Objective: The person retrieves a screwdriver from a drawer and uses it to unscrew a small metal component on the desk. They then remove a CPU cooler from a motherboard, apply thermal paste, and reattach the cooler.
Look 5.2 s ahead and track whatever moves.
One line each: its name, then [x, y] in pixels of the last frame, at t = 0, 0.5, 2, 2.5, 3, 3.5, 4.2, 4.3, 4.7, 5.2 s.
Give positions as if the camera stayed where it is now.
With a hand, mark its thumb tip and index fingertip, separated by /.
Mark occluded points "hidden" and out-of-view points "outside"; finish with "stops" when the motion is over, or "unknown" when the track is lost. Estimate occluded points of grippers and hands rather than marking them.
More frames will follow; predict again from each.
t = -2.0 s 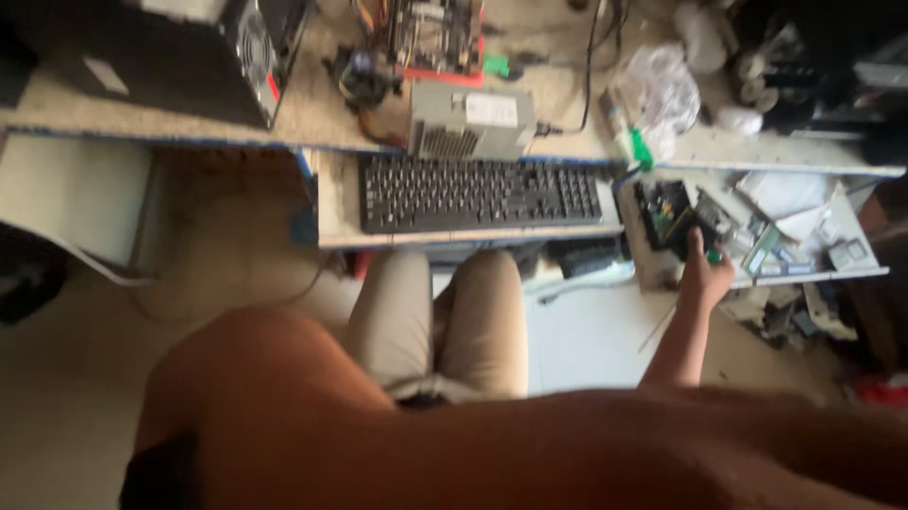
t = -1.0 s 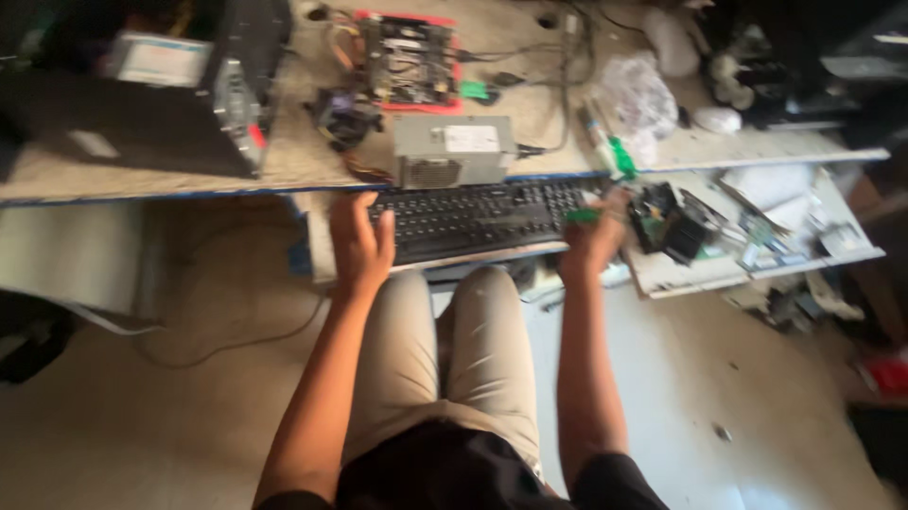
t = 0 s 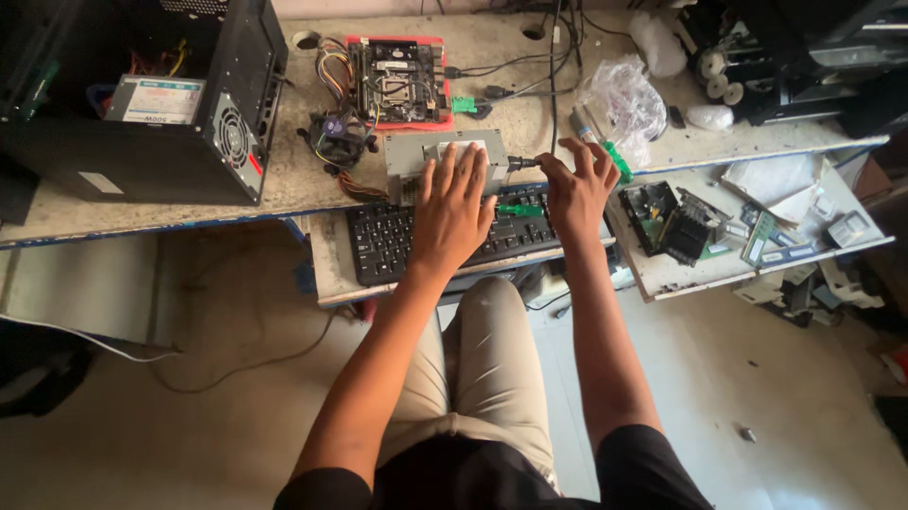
black power cord: [525, 163] [568, 155] [566, 181] stops
left hand: [491, 199]/[481, 151] [487, 191]/[482, 150] [431, 95]/[423, 88] [433, 107]/[422, 96] [434, 103]/[426, 94] [405, 13]/[382, 10] [329, 99]/[337, 99] [318, 90]/[330, 96] [322, 85]/[333, 93] [274, 74]/[320, 83]
right hand: [549, 170]/[541, 156] [590, 162]/[584, 152] [452, 130]/[442, 110] [453, 133]/[446, 117] [454, 132]/[449, 121] [454, 131]/[445, 116] [456, 116]/[457, 101] [458, 109]/[460, 97] [465, 67]/[469, 64] [330, 189]/[309, 96]

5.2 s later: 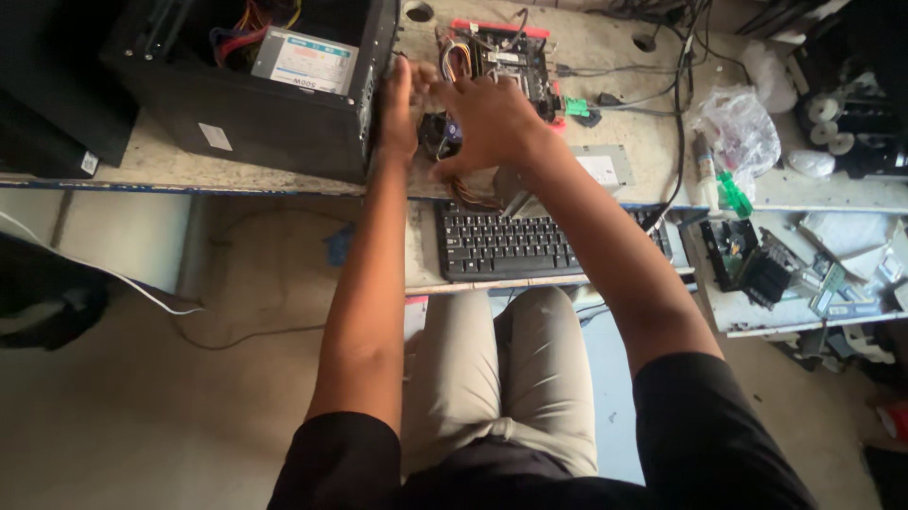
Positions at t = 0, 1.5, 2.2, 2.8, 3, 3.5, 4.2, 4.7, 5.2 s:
motherboard on red foam: [508, 68] [508, 68] [532, 71] [495, 76] [498, 89] [503, 88] [510, 92] [507, 97] [512, 99]
left hand: [400, 48]/[438, 64] [466, 106]/[466, 64] [478, 119]/[471, 101] [477, 113]/[460, 73] [471, 115]/[453, 68] [465, 120]/[470, 52] [473, 129]/[469, 64] [473, 135]/[479, 71] [468, 128]/[478, 69]
right hand: [434, 177]/[432, 77] [448, 52]/[457, 38] [464, 48]/[470, 38] [468, 78]/[478, 58] [460, 83]/[484, 66] [462, 77]/[482, 59] [458, 68]/[480, 54] [455, 79]/[473, 61] [465, 81]/[482, 63]

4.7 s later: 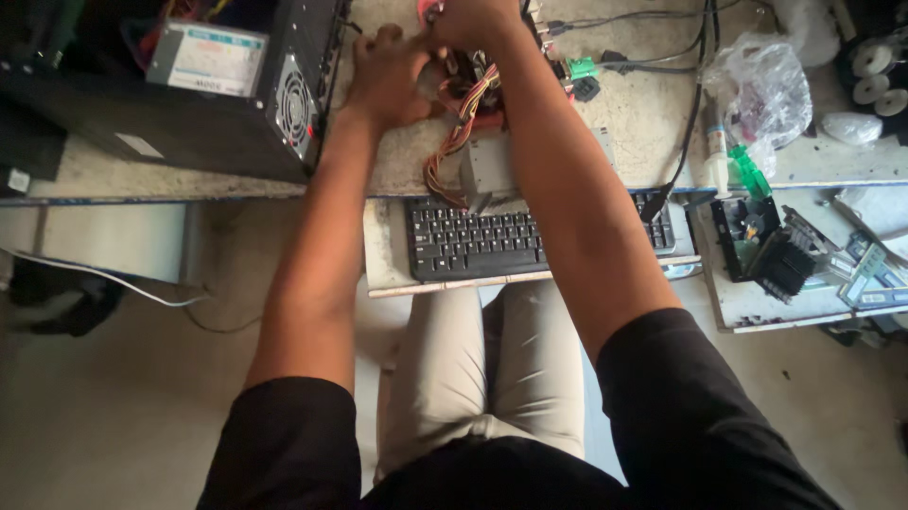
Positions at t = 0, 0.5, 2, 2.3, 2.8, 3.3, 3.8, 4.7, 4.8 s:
grey power supply with coloured wires: [499, 170] [499, 170] [499, 170] [515, 169] [504, 243] [368, 138] [348, 118] [359, 102] [359, 102]
round CPU cooler with fan: [539, 111] [539, 111] [539, 111] [539, 111] [539, 111] [539, 111] [539, 111] [586, 106] [593, 112]
left hand: [446, 114]/[448, 40] [442, 107]/[447, 37] [456, 61]/outside [453, 58]/[422, 15] [369, 239]/[362, 186] [307, 376]/[298, 360] [283, 397]/[284, 395] [492, 221]/[479, 204] [488, 169]/[465, 135]

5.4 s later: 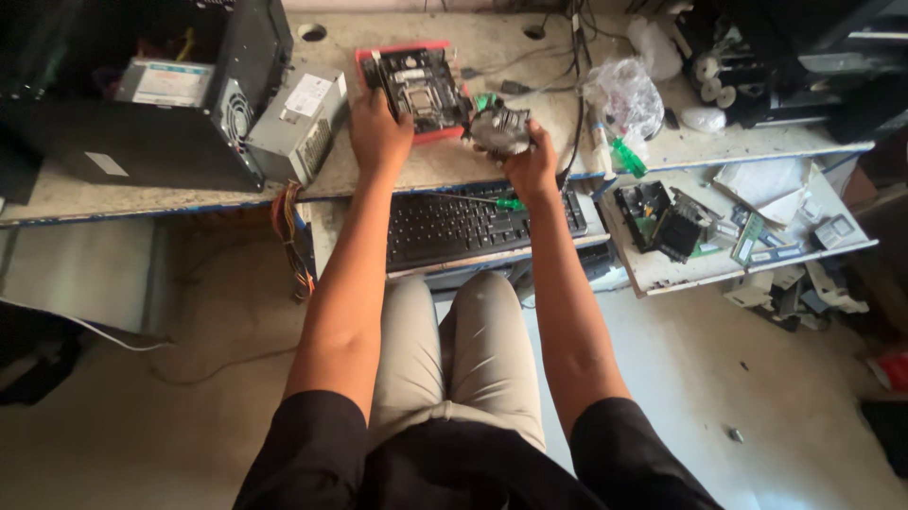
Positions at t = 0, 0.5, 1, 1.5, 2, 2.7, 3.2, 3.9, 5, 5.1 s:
motherboard on red foam: [416, 92] [412, 133] [408, 110] stops
round CPU cooler with fan: [499, 130] [504, 175] [468, 140] [436, 94] [424, 84] [433, 83] [433, 86] [438, 81] [415, 103] [414, 101]
left hand: [409, 103]/[382, 80] [414, 154]/[382, 130] [459, 169]/[454, 125] [431, 116]/[425, 72] [431, 102]/[410, 62] [431, 103]/[422, 85] [433, 98]/[422, 88] [432, 95]/[428, 87] [414, 89]/[414, 79] [414, 88]/[412, 80]
right hand: [533, 107]/[497, 99] [560, 155]/[494, 156] [514, 111]/[470, 122] [480, 68]/[443, 81] [424, 124]/[440, 58] [426, 116]/[453, 62] [422, 130]/[445, 56] [425, 127]/[450, 57] [421, 132]/[431, 77] [416, 128]/[431, 76]

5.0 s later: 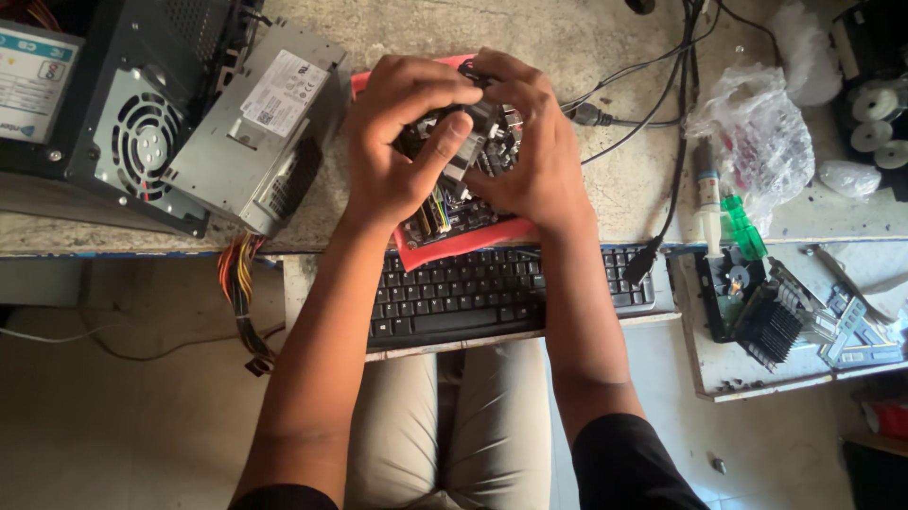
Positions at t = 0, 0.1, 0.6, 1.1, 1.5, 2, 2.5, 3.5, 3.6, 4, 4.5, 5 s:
round CPU cooler with fan: [461, 130] [460, 128] [461, 128] [462, 127] [470, 137] [553, 78] [545, 83] [541, 85] [543, 85] [537, 85] stops
left hand: [467, 116]/[467, 93] [466, 116]/[464, 96] [451, 108]/[446, 96] [454, 127]/[450, 110] [420, 97]/[437, 70] [461, 116]/[466, 89] [489, 139]/[464, 104] [494, 143]/[475, 85] [488, 142]/[468, 76] [483, 134]/[469, 70] [470, 109]/[454, 66] [464, 119]/[456, 104]
right hand: [458, 158]/[494, 88] [453, 153]/[495, 90] [455, 152]/[492, 92] [456, 150]/[495, 98] [462, 159]/[487, 118] [597, 96]/[559, 38] [630, 69]/[543, 52] [624, 51]/[530, 39] [624, 50]/[529, 38] [617, 54]/[528, 44] [618, 52]/[531, 44] [612, 61]/[535, 52]

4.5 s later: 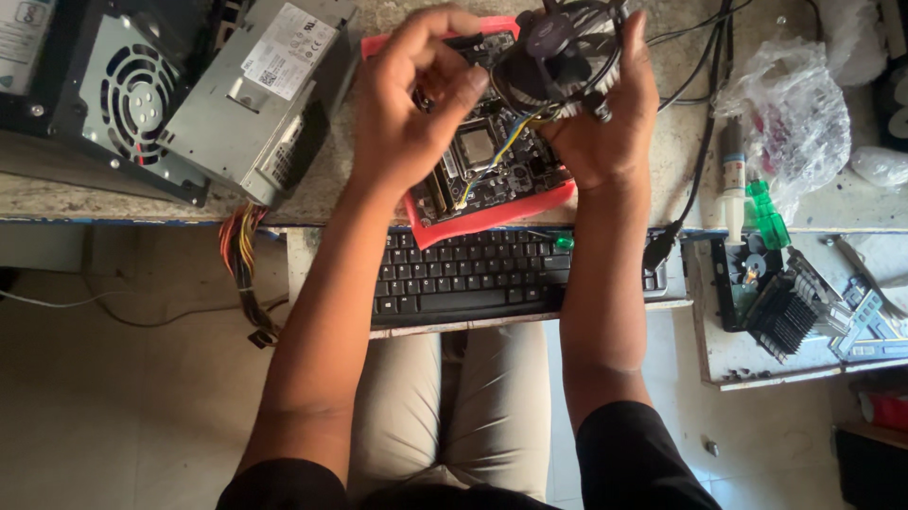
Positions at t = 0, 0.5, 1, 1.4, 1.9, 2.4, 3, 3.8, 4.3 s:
round CPU cooler with fan: [560, 54] [560, 55] [575, 58] [566, 58] [571, 60] [567, 53] [562, 57] [553, 61] [515, 61]
left hand: [489, 76]/[474, 27] [482, 87]/[475, 70] [537, 140]/[550, 110] [537, 133]/[541, 111] [530, 132]/[534, 105] [528, 126]/[529, 100] [506, 116]/[549, 100] [499, 111]/[500, 61] [471, 92]/[470, 50]
right hand: [654, 17]/[557, 6] [647, 27]/[562, 15] [611, 70]/[631, 16] [587, 70]/[601, 5] [589, 73]/outside [587, 67]/[605, 13] [599, 51]/[581, 39] [572, 93]/[608, 6] [503, 137]/[560, 15]

